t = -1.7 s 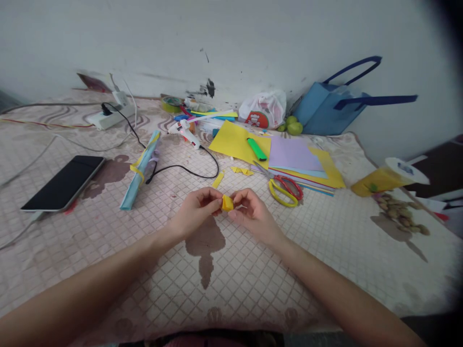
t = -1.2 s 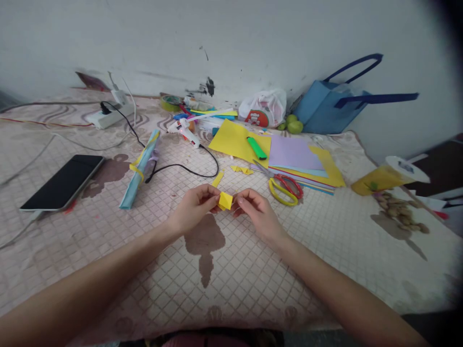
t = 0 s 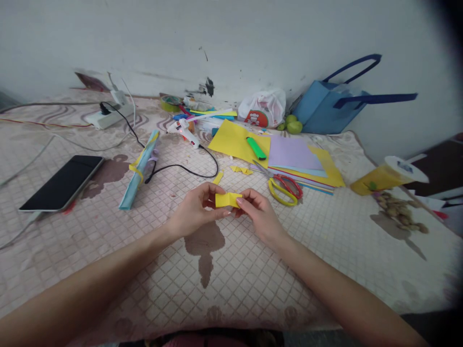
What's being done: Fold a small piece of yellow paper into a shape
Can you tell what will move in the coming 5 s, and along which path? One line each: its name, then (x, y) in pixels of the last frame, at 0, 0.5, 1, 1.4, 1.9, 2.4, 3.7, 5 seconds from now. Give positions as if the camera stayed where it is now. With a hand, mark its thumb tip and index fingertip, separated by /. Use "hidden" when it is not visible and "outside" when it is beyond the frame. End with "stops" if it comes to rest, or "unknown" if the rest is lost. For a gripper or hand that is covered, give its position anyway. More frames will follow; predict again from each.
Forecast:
left hand: (231, 212)/(224, 196) (219, 203)/(222, 196) (217, 202)/(220, 203) (217, 202)/(219, 202) (224, 200)/(220, 201) stops
right hand: (237, 198)/(239, 203) (237, 198)/(240, 203) (234, 206)/(231, 209) (235, 203)/(234, 204) (235, 202)/(236, 202) (237, 204)/(234, 205) (234, 204)/(234, 197) (236, 200)/(236, 195)

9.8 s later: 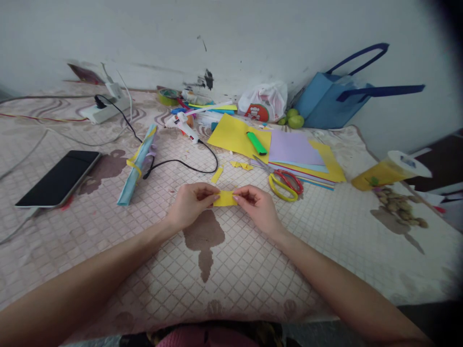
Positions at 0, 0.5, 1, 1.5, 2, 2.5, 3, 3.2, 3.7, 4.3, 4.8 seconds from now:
left hand: (220, 197)/(220, 194) (221, 199)/(221, 197) (219, 201)/(221, 200) (220, 199)/(221, 200) (224, 199)/(222, 200) (225, 199)/(222, 201) (226, 200)/(223, 203) (224, 198)/(221, 200) (226, 199)/(222, 201) (224, 202)/(222, 200) (227, 203)/(223, 208)

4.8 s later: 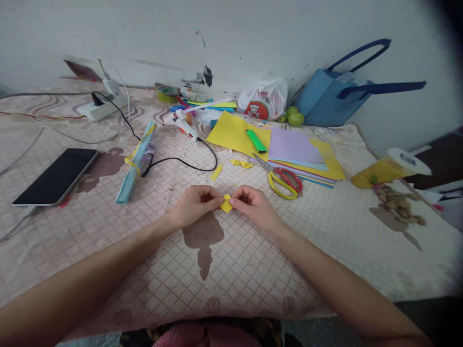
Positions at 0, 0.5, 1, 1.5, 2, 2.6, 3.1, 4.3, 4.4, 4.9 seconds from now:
left hand: (226, 201)/(222, 206) (226, 201)/(222, 206) (225, 201)/(222, 206) (225, 201)/(219, 207) (225, 198)/(221, 203) (224, 199)/(220, 205) (224, 200)/(220, 204) (224, 198)/(223, 196) (222, 195)/(221, 194) (227, 198)/(220, 198)
right hand: (228, 200)/(234, 203) (228, 200)/(234, 202) (227, 201)/(234, 203) (227, 201)/(233, 203) (228, 199)/(235, 202) (226, 200)/(233, 204) (226, 199)/(232, 203) (230, 193)/(229, 189) stops

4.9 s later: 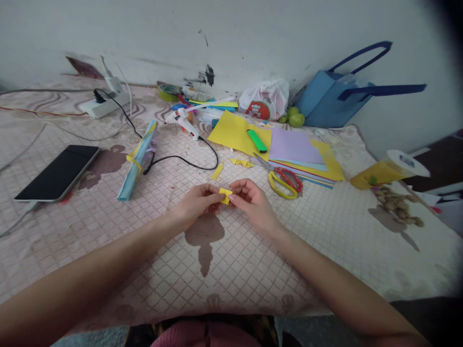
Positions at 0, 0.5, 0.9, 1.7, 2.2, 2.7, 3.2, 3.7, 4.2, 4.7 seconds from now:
left hand: (228, 197)/(220, 196) (227, 196)/(221, 197) (225, 196)/(225, 196) (225, 197)/(227, 197) (224, 196)/(225, 190) (224, 193)/(223, 191) (219, 190)/(220, 191) (225, 193)/(223, 191) (224, 194)/(222, 190) (222, 190)/(220, 186)

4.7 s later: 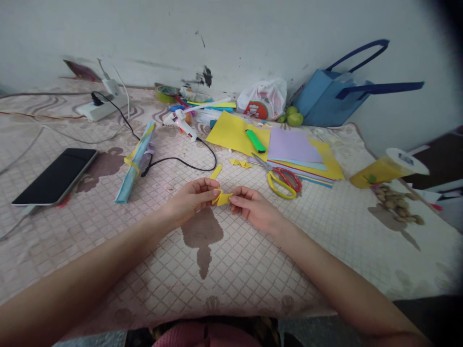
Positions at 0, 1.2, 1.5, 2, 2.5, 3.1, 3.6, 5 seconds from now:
left hand: (221, 192)/(218, 187) (222, 195)/(223, 191) (223, 199)/(226, 193) (221, 198)/(223, 188) (219, 194)/(215, 189) (217, 199)/(215, 194) (213, 199)/(215, 195) (218, 200)/(224, 191)
right hand: (230, 199)/(232, 197) (232, 195)/(229, 188) (233, 195)/(229, 186) (232, 196)/(233, 182) (233, 195)/(234, 187) (234, 196)/(233, 193) (235, 197)/(231, 199) (228, 200)/(231, 188)

